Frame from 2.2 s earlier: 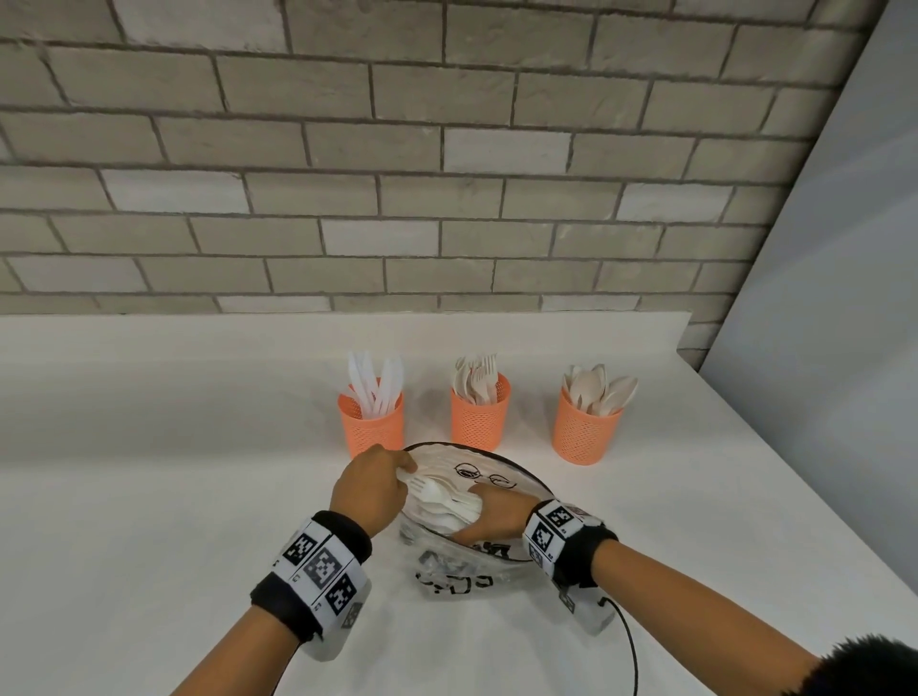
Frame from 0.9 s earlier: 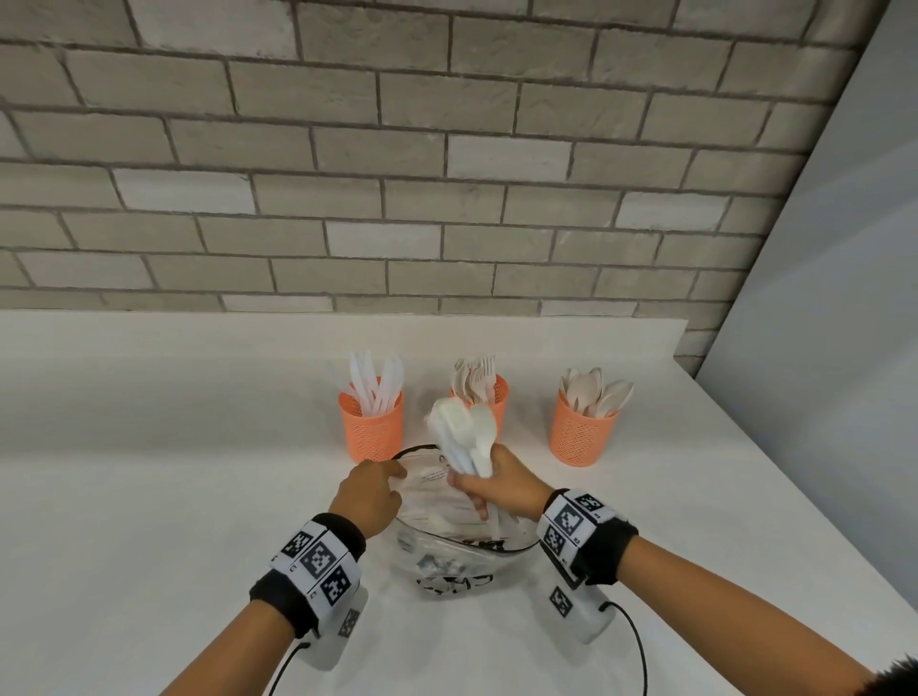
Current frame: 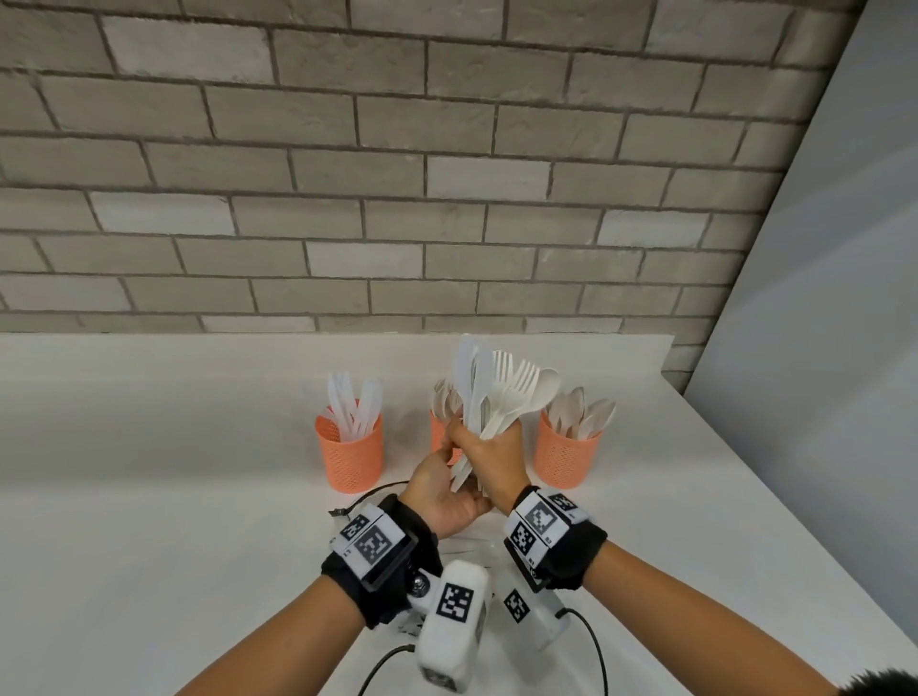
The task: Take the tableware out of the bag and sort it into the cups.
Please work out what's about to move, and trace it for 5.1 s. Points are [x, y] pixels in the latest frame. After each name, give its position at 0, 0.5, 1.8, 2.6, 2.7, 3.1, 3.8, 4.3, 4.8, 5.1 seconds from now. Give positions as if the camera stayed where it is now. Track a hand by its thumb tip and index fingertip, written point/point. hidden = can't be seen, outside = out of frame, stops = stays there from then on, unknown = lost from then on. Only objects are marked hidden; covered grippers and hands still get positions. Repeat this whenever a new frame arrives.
bunch of white plastic cutlery: [491, 406] [513, 401] [504, 426] [480, 432] [479, 433] [473, 413] [468, 424] [475, 427] [483, 429] [494, 426]
white plastic knife: [472, 395] [501, 384] [398, 379] [345, 410] hidden hidden hidden hidden hidden hidden
left hand: [459, 433]/[491, 440] [486, 441]/[504, 474] [372, 340]/[367, 319] [337, 399]/[343, 377] [335, 395]/[335, 366] [438, 373]/[434, 392] [448, 387]/[459, 415] [452, 382]/[472, 405] [457, 399]/[471, 406] [454, 395]/[471, 395]
right hand: [447, 421]/[453, 408] [474, 396]/[483, 401] [474, 417]/[469, 434] [460, 430]/[463, 444] [459, 433]/[462, 443] [454, 412]/[457, 404] [451, 409]/[446, 398] [467, 402]/[451, 407] [479, 405]/[457, 404] [481, 407]/[460, 411]

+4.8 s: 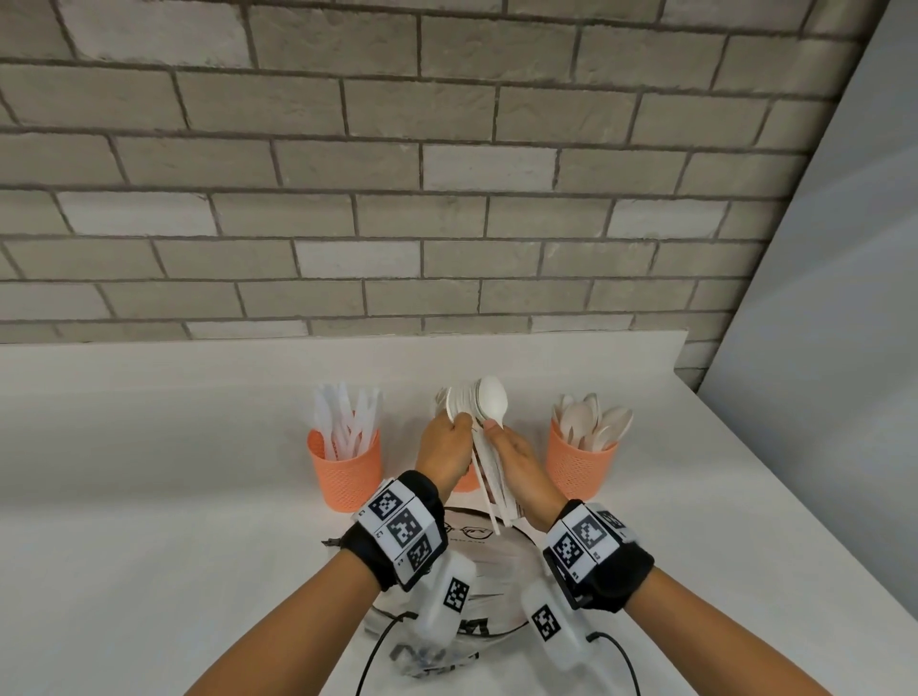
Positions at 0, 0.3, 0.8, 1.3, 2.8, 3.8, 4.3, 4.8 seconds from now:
bunch of white plastic cutlery: [489, 445] [502, 442] [528, 435] [554, 428] [571, 423] [596, 419] [608, 421] [616, 409]
few white plastic forks: [470, 438] [471, 438] [462, 441] [442, 351] hidden hidden hidden hidden
white plastic fork: hidden hidden hidden hidden [546, 428] [475, 382] [486, 402] hidden
left hand: [460, 412]/[476, 419] [457, 407]/[475, 407] [451, 381]/[467, 391] [448, 287]/[454, 328] [540, 384]/[548, 397] [468, 345]/[485, 337] [477, 355]/[491, 347] [483, 401]/[475, 361]
right hand: [485, 420]/[461, 417] [487, 421]/[464, 425] [512, 419]/[494, 434] [537, 414]/[528, 428] [554, 408]/[525, 406] [596, 406]/[574, 420] [611, 410]/[582, 418] [620, 401]/[593, 400]

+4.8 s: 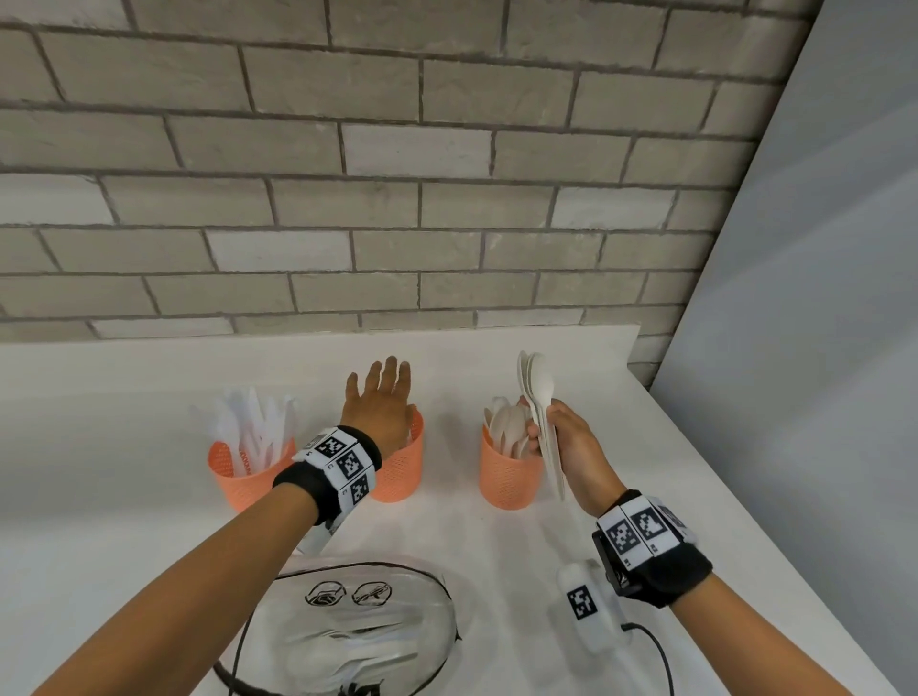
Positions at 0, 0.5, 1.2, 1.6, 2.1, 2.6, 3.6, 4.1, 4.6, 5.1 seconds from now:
clear plastic bag with black rim: [341, 631] [341, 631] [341, 631] [341, 631] [341, 631] [341, 631] [341, 631] [341, 631] [341, 631] [326, 642]
bunch of white plastic cutlery: [542, 416] [567, 401] hidden hidden hidden hidden hidden hidden hidden hidden
thick bunch of white plastic cutlery: [351, 653] [351, 653] [351, 653] [351, 653] [351, 653] [351, 653] hidden hidden hidden [320, 625]
left hand: [408, 407]/[403, 362] [434, 404]/[406, 363] unknown
right hand: [548, 407]/[519, 406] [552, 368]/[553, 404] unknown

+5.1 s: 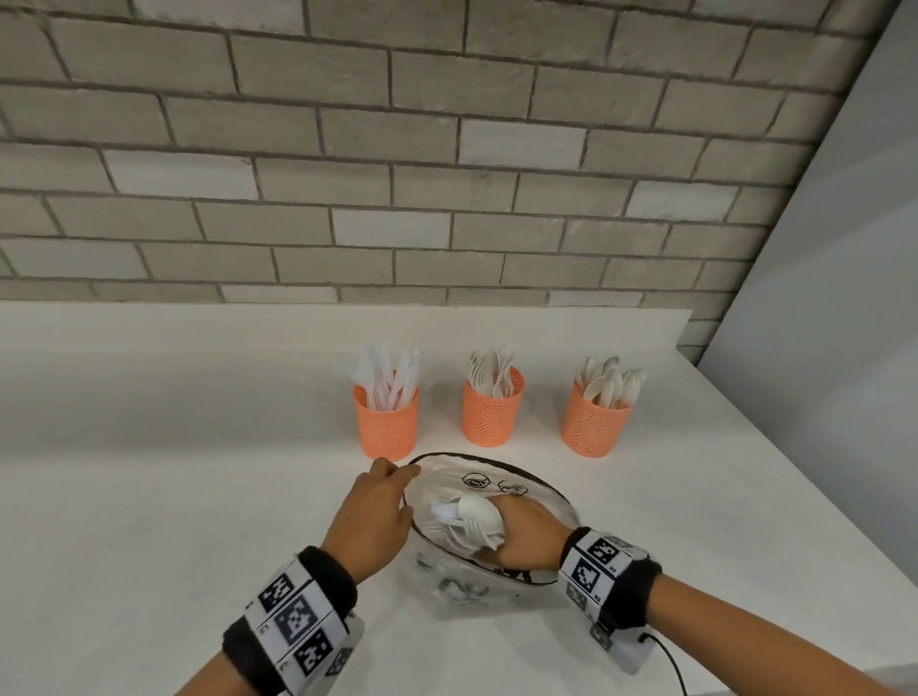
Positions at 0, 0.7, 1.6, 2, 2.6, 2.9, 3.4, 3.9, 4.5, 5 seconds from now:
clear plastic bag with black rim: [485, 531] [528, 523] stops
thick bunch of white plastic cutlery: [472, 522] [536, 398] [531, 382] [536, 386] [548, 377] [550, 389] [555, 391] [558, 394] [559, 388] [568, 388]
few white plastic knives: hidden hidden [543, 331] [552, 332] [541, 333] [536, 333] [526, 333] [438, 308] [504, 359] [523, 346]
left hand: [413, 495]/[420, 451] [455, 384]/[474, 385] [508, 404]/[523, 393] [519, 423]/[542, 420] [535, 319]/[532, 321] [530, 327]/[531, 339] [528, 318]/[536, 325] [459, 255]/[461, 263] [529, 336]/[530, 342] [548, 334]/[555, 337]
right hand: [467, 548]/[460, 527] [502, 381]/[507, 387] [486, 409]/[496, 389] [502, 402]/[506, 395] [539, 402]/[550, 394] [542, 413]/[549, 393] [553, 416]/[562, 404] [555, 419]/[561, 410] [558, 412]/[562, 397] [556, 418]/[557, 395]

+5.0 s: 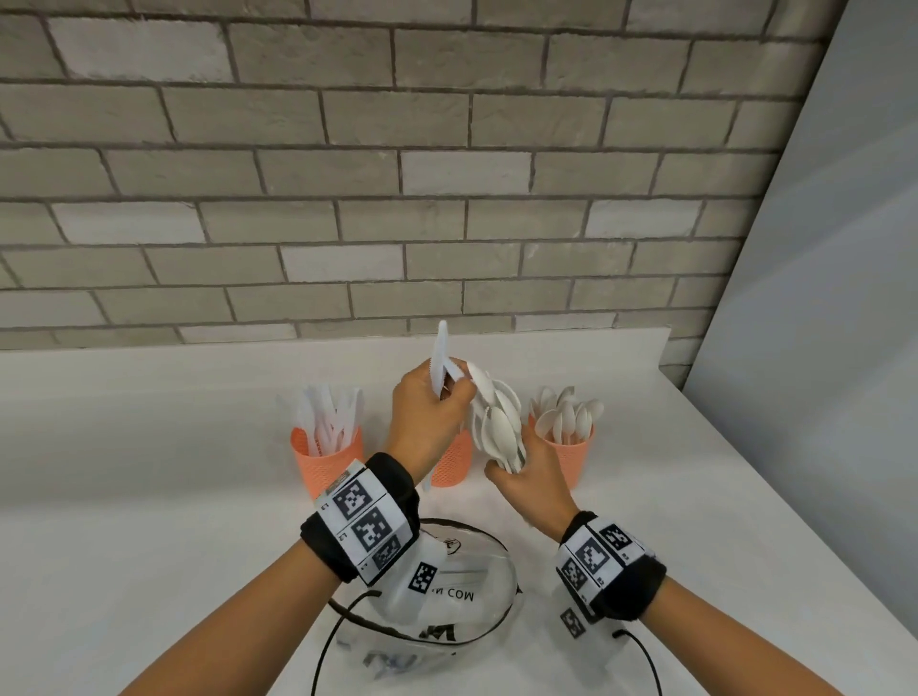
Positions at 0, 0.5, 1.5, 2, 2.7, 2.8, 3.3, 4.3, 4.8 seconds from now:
thick bunch of white plastic cutlery: [499, 428] [505, 446] [508, 438] [509, 442] [510, 452] [512, 449] [515, 451] [521, 444] [529, 453]
few white plastic knives: [438, 387] [415, 327] [447, 382] [436, 394] [294, 341] [287, 343] [334, 417] hidden hidden
left hand: [464, 373]/[472, 376] [401, 281]/[435, 290] [488, 382]/[485, 377] [480, 362]/[474, 369] [316, 293]/[310, 325] [303, 291]/[304, 330] [339, 386]/[336, 392] [510, 406]/[482, 396] [505, 425]/[500, 431]
right hand: [488, 461]/[485, 437] [490, 477]/[485, 470] [501, 466]/[493, 453] [498, 472]/[492, 463] [486, 471]/[490, 472] [490, 466]/[492, 467] [492, 465]/[499, 471] [484, 444]/[489, 443] [492, 467]/[497, 437]

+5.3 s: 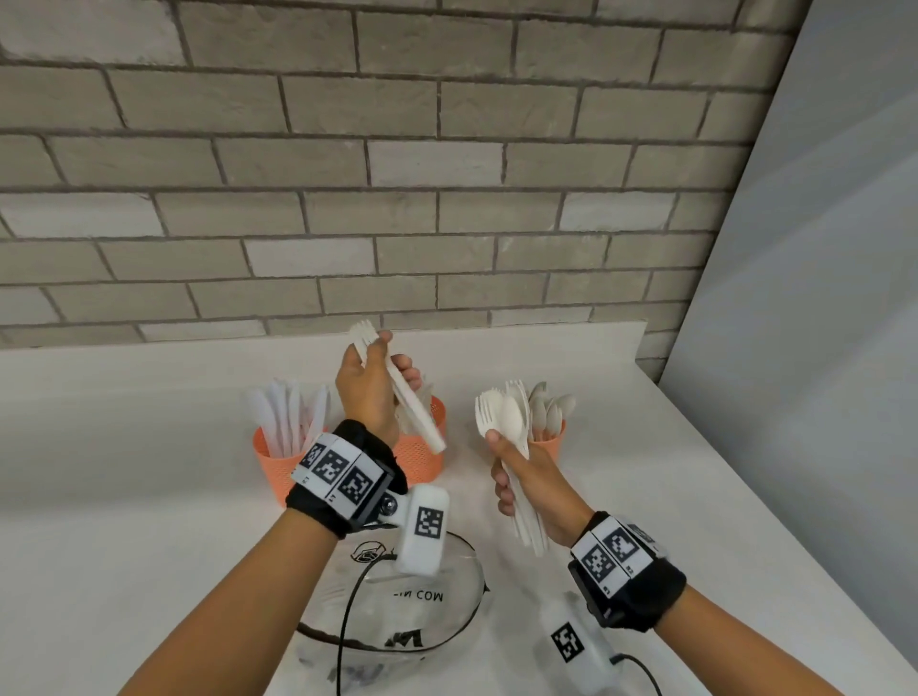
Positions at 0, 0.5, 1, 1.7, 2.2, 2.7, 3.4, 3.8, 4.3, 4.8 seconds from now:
thick bunch of white plastic cutlery: [512, 455] [521, 454] [523, 449] [549, 433] [549, 433] [529, 432] [520, 439] [522, 436] [531, 441] [541, 439]
few white plastic forks: [397, 386] [465, 414] [454, 428] [414, 349] [420, 405] hidden hidden hidden hidden hidden
left hand: [385, 343]/[392, 339] [501, 409]/[496, 433] [477, 387]/[477, 394] [424, 294]/[428, 315] [422, 367]/[420, 372] [455, 389]/[422, 358] [531, 391]/[519, 381] [535, 385]/[509, 381] [507, 391]/[510, 398] [490, 373]/[493, 393]
right hand: [485, 430]/[489, 449] [497, 426]/[477, 421] [497, 428]/[496, 449] [524, 414]/[528, 438] [525, 423]/[530, 440] [492, 443]/[512, 454] [484, 433]/[504, 450] [492, 423]/[492, 438] [516, 413]/[499, 442] [521, 419]/[502, 437]

